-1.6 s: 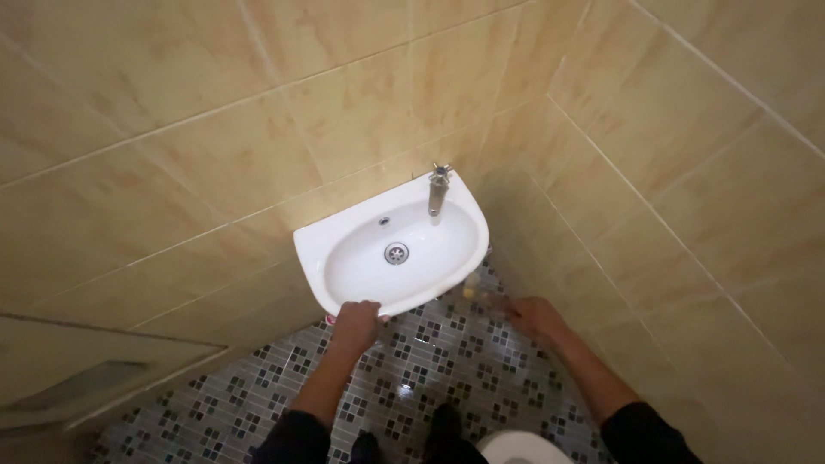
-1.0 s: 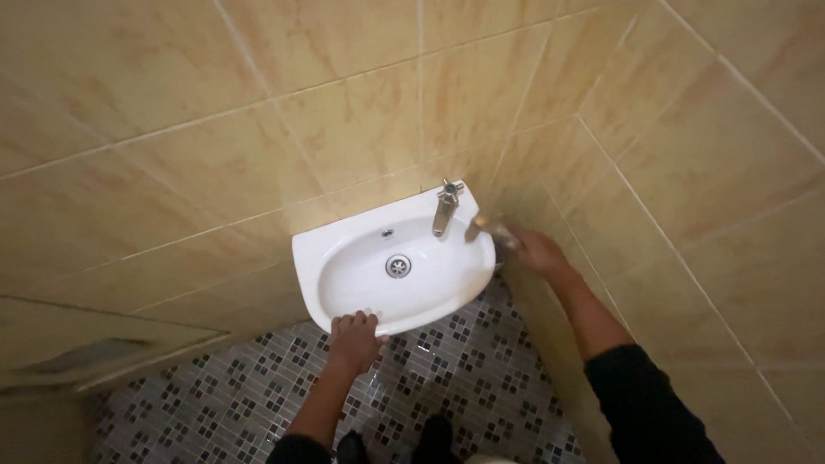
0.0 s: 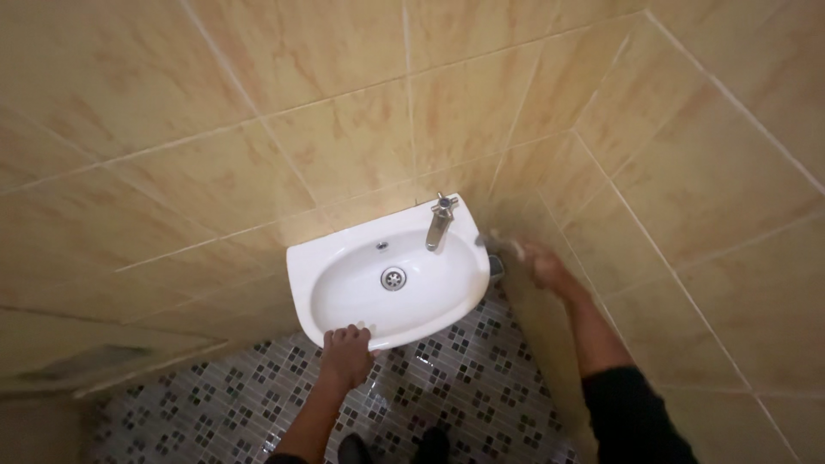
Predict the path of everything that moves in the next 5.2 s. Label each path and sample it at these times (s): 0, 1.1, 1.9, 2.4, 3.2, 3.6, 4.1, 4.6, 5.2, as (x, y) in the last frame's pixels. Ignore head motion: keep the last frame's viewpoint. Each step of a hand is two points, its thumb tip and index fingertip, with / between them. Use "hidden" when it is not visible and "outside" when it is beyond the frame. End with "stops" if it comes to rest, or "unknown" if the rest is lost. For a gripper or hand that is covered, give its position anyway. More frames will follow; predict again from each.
scrub brush with grey head and handle: (500, 244) (493, 261) (494, 279) (482, 310) (341, 399) (318, 394) (331, 386) (289, 357) (279, 301)
left hand: (377, 350)/(364, 337) (376, 348)/(363, 331) (378, 353)/(366, 333) (376, 358)/(371, 340) (310, 424)/(314, 409) (285, 419)/(280, 412) (304, 406)/(303, 410) (283, 372)/(303, 391) (280, 317)/(300, 339)
right hand: (519, 252)/(510, 239) (493, 259)/(492, 239) (502, 299)/(515, 283) (487, 317)/(497, 299) (319, 407)/(353, 394) (307, 406)/(321, 399) (360, 387)/(361, 389) (412, 351)/(411, 334) (413, 355)/(422, 337)

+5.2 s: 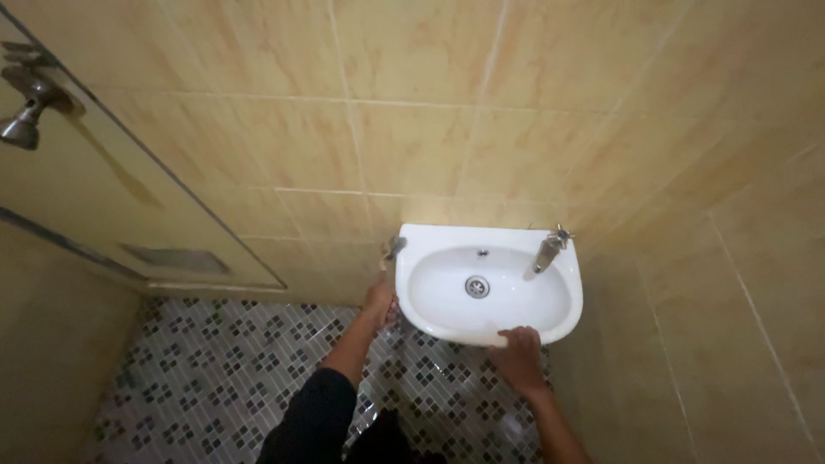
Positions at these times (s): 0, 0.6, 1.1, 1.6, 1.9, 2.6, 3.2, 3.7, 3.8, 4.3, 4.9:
scrub brush with grey head and handle: (388, 258) (401, 239) (413, 259) (424, 257) (417, 241) (415, 274) (435, 285) (424, 303) (443, 322) (542, 314) (528, 266)
left hand: (383, 272)/(395, 297) (405, 272)/(409, 271) (417, 279)/(416, 296) (426, 284)/(423, 293) (424, 262)/(421, 284) (420, 289)/(416, 312) (454, 331)/(443, 325) (402, 315)/(404, 292) (403, 320)/(405, 297) (415, 323)/(421, 311) (407, 319)/(419, 308)
right hand: (490, 351)/(500, 338) (491, 347)/(506, 328) (493, 353)/(510, 339) (489, 354)/(503, 329) (489, 348)/(503, 326) (498, 353)/(503, 325) (433, 292)/(433, 288) (435, 297)/(424, 302) (453, 319)/(434, 323) (533, 322)/(531, 323) (511, 263)/(516, 256)

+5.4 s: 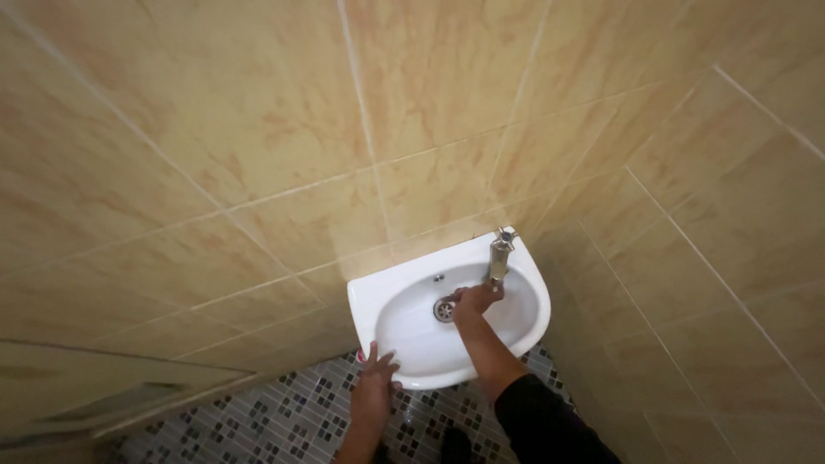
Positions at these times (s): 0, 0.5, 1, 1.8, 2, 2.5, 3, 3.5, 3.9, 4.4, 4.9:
scrub brush with grey head and handle: (491, 282) (442, 286) (411, 377) (502, 268) (509, 269) (532, 306) (419, 392) (418, 380) (384, 320) (426, 275) (351, 309)
left hand: (397, 385)/(399, 368) (378, 375)/(374, 342) (365, 336)/(368, 301) (384, 330)/(387, 289) (383, 328)/(385, 287) (379, 333)/(382, 291) (375, 342)/(379, 298) (351, 363)/(358, 315) (348, 359)/(354, 316) (348, 361)/(356, 314) (327, 338)/(326, 316)
right hand: (466, 280)/(468, 274) (439, 294)/(444, 285) (406, 381)/(397, 387) (489, 292)/(505, 271) (504, 283)/(513, 266) (532, 321)/(530, 310) (417, 411)/(422, 390) (409, 404)/(418, 374) (377, 332)/(394, 311) (423, 277)/(429, 262) (345, 331)/(358, 308)

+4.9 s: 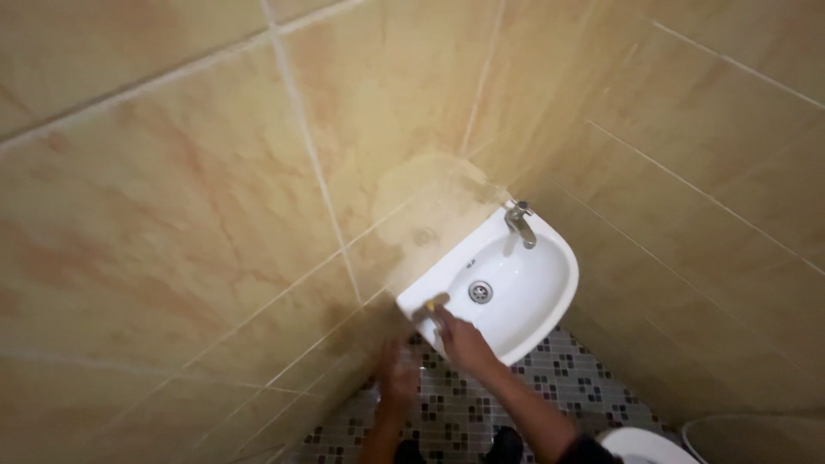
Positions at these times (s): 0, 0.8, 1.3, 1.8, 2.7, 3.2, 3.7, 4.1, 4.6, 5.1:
scrub brush with grey head and handle: (433, 311) (532, 328) (479, 272) (487, 263) (492, 266) (526, 263) (545, 261) (548, 282) (483, 278) (522, 248)
left hand: (419, 349)/(408, 329) (463, 367)/(429, 308) (458, 371)/(425, 313) (463, 362)/(429, 307) (464, 362)/(430, 308) (466, 366)/(433, 308) (463, 363)/(433, 306) (468, 364)/(432, 307) (465, 357)/(434, 308) (462, 357)/(432, 303)
right hand: (440, 332)/(437, 308) (526, 329)/(525, 335) (480, 277)/(475, 271) (489, 263)/(482, 260) (496, 261)/(487, 271) (523, 272)/(519, 270) (545, 275)/(547, 266) (539, 284)/(542, 287) (493, 277)/(478, 275) (518, 245)/(511, 240)

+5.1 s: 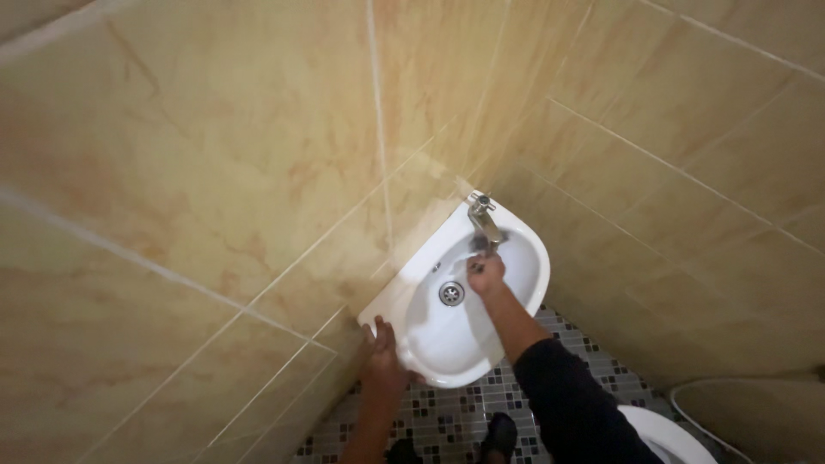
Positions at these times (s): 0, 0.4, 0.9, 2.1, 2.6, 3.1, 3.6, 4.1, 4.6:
scrub brush with grey head and handle: (486, 247) (453, 310) (510, 278) (438, 339) (427, 314) (433, 288) (428, 341) (437, 346) (449, 347)
left hand: (421, 376)/(387, 320) (420, 380)/(387, 321) (423, 381)/(388, 323) (423, 390)/(387, 330) (421, 389)/(387, 328) (422, 384)/(387, 327) (422, 387)/(386, 326) (407, 359)/(390, 347) (412, 360)/(405, 350)
right hand: (482, 245)/(474, 240) (451, 316)/(437, 314) (510, 282)/(510, 284) (443, 339)/(440, 337) (432, 327)/(423, 320) (445, 292)/(435, 294) (433, 342)/(428, 341) (441, 338)/(428, 339) (449, 333)/(440, 337)

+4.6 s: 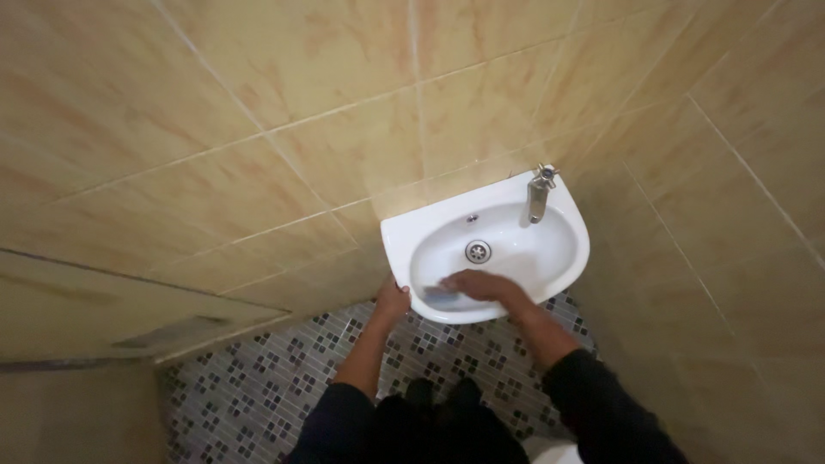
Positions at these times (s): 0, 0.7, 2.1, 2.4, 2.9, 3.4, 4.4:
scrub brush with grey head and handle: (442, 293) (429, 284) (525, 265) (490, 284) (515, 280) (507, 283) (552, 219)
left hand: (406, 286)/(406, 276) (405, 291)/(400, 279) (427, 293)/(421, 301) (427, 295)/(422, 303) (430, 293)/(425, 301) stops
right hand: (447, 280)/(440, 281) (448, 280)/(429, 277) (517, 262)/(519, 267) (496, 273)/(486, 278) (521, 274)/(516, 276) (525, 281)/(505, 275) (548, 236)/(549, 237)

